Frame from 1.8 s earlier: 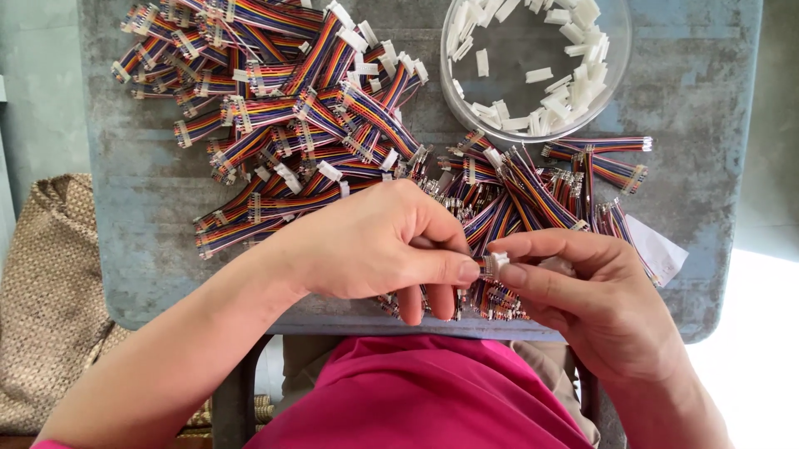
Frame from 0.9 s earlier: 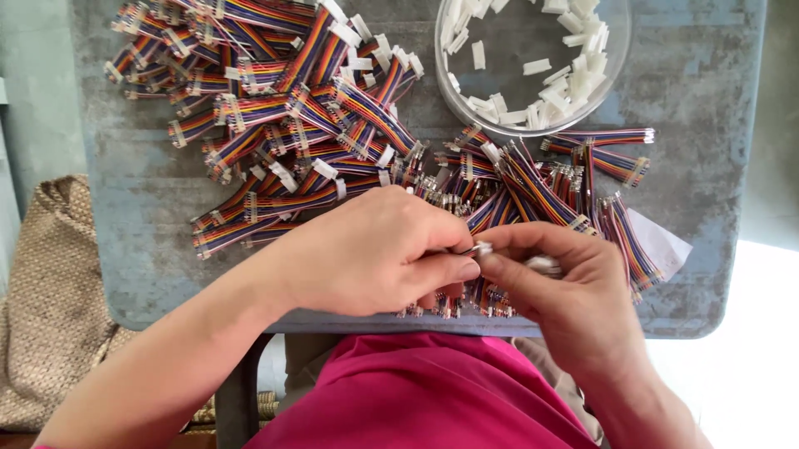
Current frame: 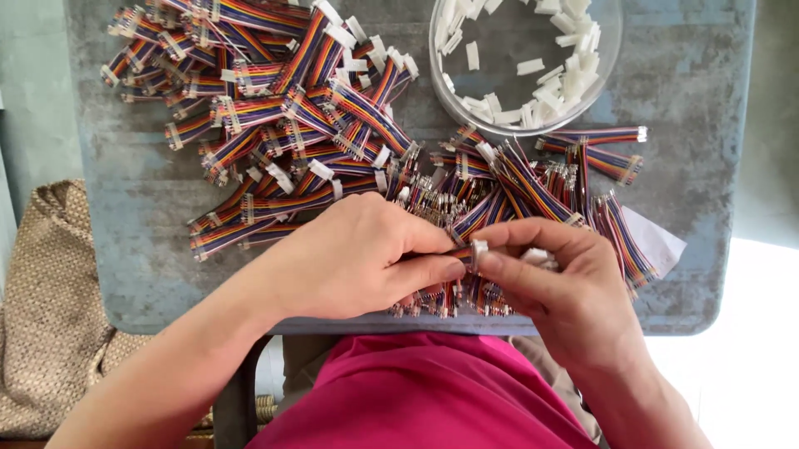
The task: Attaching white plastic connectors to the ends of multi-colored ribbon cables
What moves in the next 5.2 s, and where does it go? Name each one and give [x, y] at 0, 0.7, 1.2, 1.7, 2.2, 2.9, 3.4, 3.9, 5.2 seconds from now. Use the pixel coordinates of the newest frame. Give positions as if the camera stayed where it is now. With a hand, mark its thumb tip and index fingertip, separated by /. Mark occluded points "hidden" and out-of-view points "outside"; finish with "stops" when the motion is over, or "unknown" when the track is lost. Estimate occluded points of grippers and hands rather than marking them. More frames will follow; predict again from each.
multi-colored ribbon cable: [459, 256] [444, 247] [444, 233] [433, 236] [422, 231] [270, 241] stops
multi-colored ribbon cable: [594, 136] [594, 136] [594, 136] [594, 136] [594, 136] [648, 149] [583, 141] [518, 189] [466, 279]
white plastic connector: [479, 253] [459, 252] [466, 230] [454, 234] [444, 228] [289, 195] stops
handful of white plastic connectors: [538, 258] [511, 265] [514, 251] [501, 252] hidden hidden hidden hidden hidden
left hand: [457, 268]/[416, 287] [444, 258]/[401, 270] [444, 238]/[421, 252] [430, 239]/[416, 252] [426, 246]/[428, 258] [466, 240]/[476, 220] [543, 205]/[572, 184] [529, 240]/[555, 211] [519, 246]/[523, 270]
right hand: [484, 262]/[477, 242] [451, 262]/[450, 243] [466, 240]/[462, 226] [456, 246]/[451, 228] [467, 241]/[452, 221] [691, 173]/[698, 177] [665, 181]/[623, 179] [507, 246]/[497, 235] [527, 210]/[500, 213]

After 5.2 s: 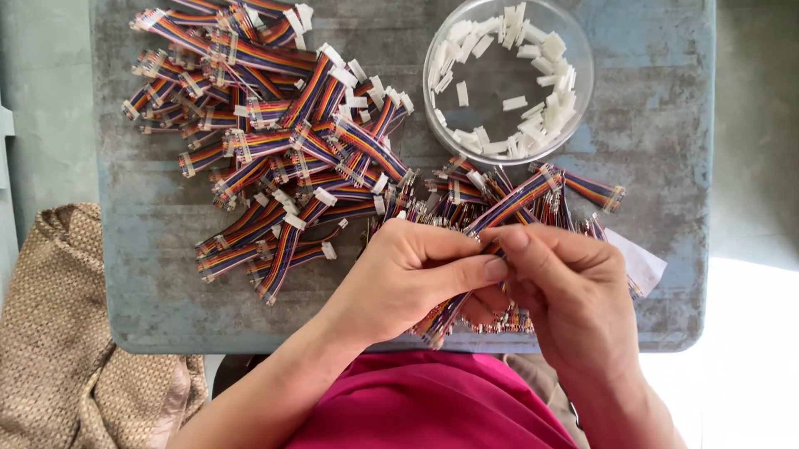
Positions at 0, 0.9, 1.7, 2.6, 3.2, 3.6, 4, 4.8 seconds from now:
multi-colored ribbon cable: [457, 297] [470, 296] [467, 287] [459, 279] [462, 268] [455, 268] [441, 268] [267, 242]
white plastic connector: hidden [475, 276] [489, 277] [485, 274] [479, 263] [471, 268] [456, 265] [304, 222]
handful of white plastic connectors: hidden [501, 271] [522, 273] [531, 277] [525, 279] [519, 280] [500, 276] hidden
left hand: [503, 266]/[508, 288] [473, 306]/[464, 330] [466, 298]/[454, 317] [462, 288]/[442, 308] [467, 286]/[451, 307] [449, 276]/[422, 301] [439, 277]/[409, 303] [300, 231]/[291, 224]
right hand: [511, 234]/[487, 236] [487, 291]/[468, 265] [502, 288]/[487, 271] [490, 288]/[486, 272] [480, 276]/[482, 268] [467, 281]/[468, 269] [457, 276]/[455, 268] [587, 195]/[559, 205]

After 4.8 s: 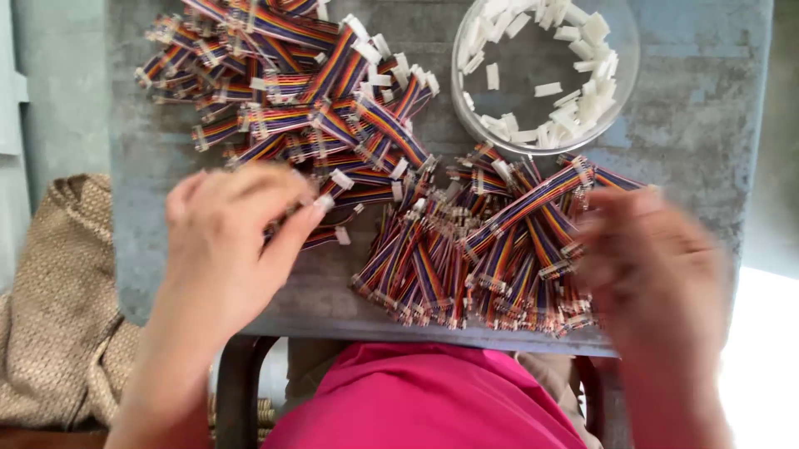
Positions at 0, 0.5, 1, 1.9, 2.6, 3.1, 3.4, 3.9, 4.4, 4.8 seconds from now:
multi-colored ribbon cable: [285, 222] [275, 236] stops
multi-colored ribbon cable: [527, 206] [544, 209] [501, 220] [510, 257] [496, 295] [484, 304] [491, 304] [482, 293] stops
white plastic connector: [323, 203] [291, 195] stops
white plastic connector: hidden hidden hidden hidden [492, 272] [493, 282] [489, 286] [503, 287] stops
left hand: [319, 212]/[309, 204] [508, 208]/[501, 208] [522, 258]/[547, 237] [503, 259]/[516, 260] [493, 307]/[489, 323] [483, 333]/[494, 331] [483, 319]/[499, 303] [483, 306]/[475, 323] [478, 306]/[466, 323] [477, 300]/[458, 319]
right hand: [633, 190]/[598, 199] [614, 207]/[617, 168] [513, 259]/[513, 299] [538, 235]/[497, 230] [505, 272]/[503, 261] [508, 286]/[495, 270] [503, 303]/[479, 278] [507, 300]/[491, 281] [509, 302]/[493, 284] [511, 300]/[497, 277]

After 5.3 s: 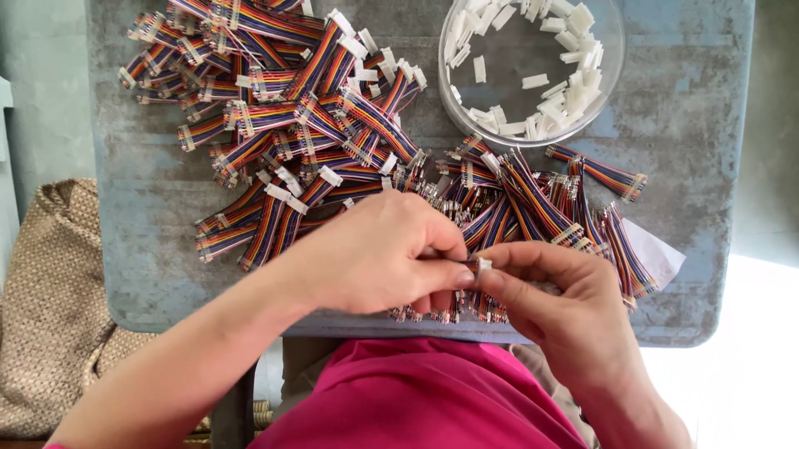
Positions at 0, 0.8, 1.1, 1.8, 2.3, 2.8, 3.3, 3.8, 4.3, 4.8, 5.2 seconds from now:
multi-colored ribbon cable: [466, 264] [453, 255] [367, 213] [269, 177] stops
multi-colored ribbon cable: [598, 171] [598, 171] [598, 171] [536, 211] [470, 286] [475, 249] [473, 286] [478, 291] [466, 280] [466, 273] [464, 264]
white plastic connector: [483, 266] [465, 257] [396, 209] [290, 135] stops
white plastic connector: hidden hidden hidden hidden hidden [500, 250] [479, 261] [481, 271] [486, 273] [487, 270] [483, 263]
handful of white plastic connectors: hidden hidden hidden hidden hidden [524, 272] [532, 307] [533, 297] [534, 287] [536, 276] [535, 276]
left hand: [471, 280]/[448, 302] [448, 261]/[416, 275] [386, 237]/[402, 230] [567, 259]/[586, 225] [507, 256]/[535, 244] [474, 260]/[476, 284] [472, 296]/[472, 320] [475, 303]/[477, 320] [465, 294]/[460, 311] [468, 282]/[448, 307] [468, 277]/[445, 306]
right hand: [486, 278]/[479, 262] [458, 269]/[458, 254] [553, 223]/[543, 224] [542, 258]/[528, 297] [562, 243]/[529, 225] [539, 247]/[495, 206] [499, 259]/[485, 255] [492, 283]/[469, 256] [499, 281]/[483, 263] [490, 283]/[484, 263] [479, 275]/[478, 257]

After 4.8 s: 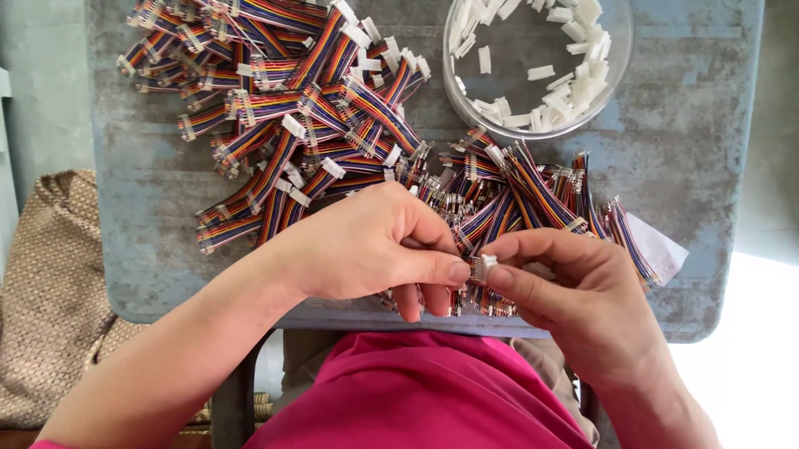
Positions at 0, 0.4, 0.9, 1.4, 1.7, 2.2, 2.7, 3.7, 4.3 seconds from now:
multi-colored ribbon cable: [467, 267] [464, 258] [470, 252] [438, 249] [295, 198] [291, 214] stops
multi-colored ribbon cable: [547, 188] [547, 188] [547, 188] [547, 188] [546, 197] [559, 200] [484, 218] [470, 247] [459, 275]
white plastic connector: [488, 264] [484, 257] [489, 251] [458, 252] [320, 170] [333, 191] stops
white plastic connector: hidden hidden hidden hidden hidden hidden hidden [497, 235] [482, 255]
handful of white plastic connectors: [537, 271] [536, 271] [543, 264] hidden hidden hidden hidden [515, 262] [510, 258]
left hand: [469, 276]/[449, 301] [468, 271]/[446, 300] [466, 256]/[425, 268] [446, 258]/[421, 273] [337, 196]/[319, 141] [554, 262]/[566, 219] [499, 187]/[527, 188] [469, 260]/[483, 266] [459, 286]/[462, 301]
right hand: [491, 277]/[485, 258] [480, 269]/[479, 251] [487, 262]/[489, 242] [476, 260]/[470, 248] [566, 238]/[578, 238] [591, 242]/[599, 289] [491, 279]/[509, 332] [509, 243]/[486, 212] [484, 267]/[478, 230]

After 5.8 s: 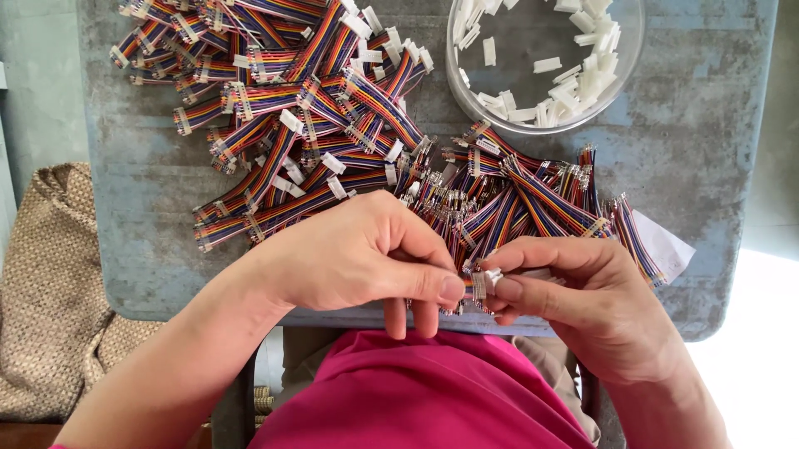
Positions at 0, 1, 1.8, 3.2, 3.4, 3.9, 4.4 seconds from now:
multi-colored ribbon cable: [466, 286] [466, 277] [470, 259] [289, 182] [286, 181] [277, 180] [277, 180]
multi-colored ribbon cable: [554, 198] [554, 198] [554, 198] [550, 197] [550, 208] [517, 203] [493, 306]
white plastic connector: [492, 279] [487, 274] [492, 255] [326, 160] [315, 144] stops
left hand: [462, 294]/[457, 316] [466, 287]/[443, 304] [473, 269]/[434, 296] [318, 188]/[312, 139] [401, 211]/[403, 190] [530, 250]/[546, 237] [536, 282]/[536, 307]
right hand: [501, 291]/[485, 268] [498, 284]/[485, 260] [490, 266]/[492, 249] [570, 231]/[584, 205] [582, 233]/[591, 239] [517, 270]/[516, 294] [536, 243]/[511, 240]

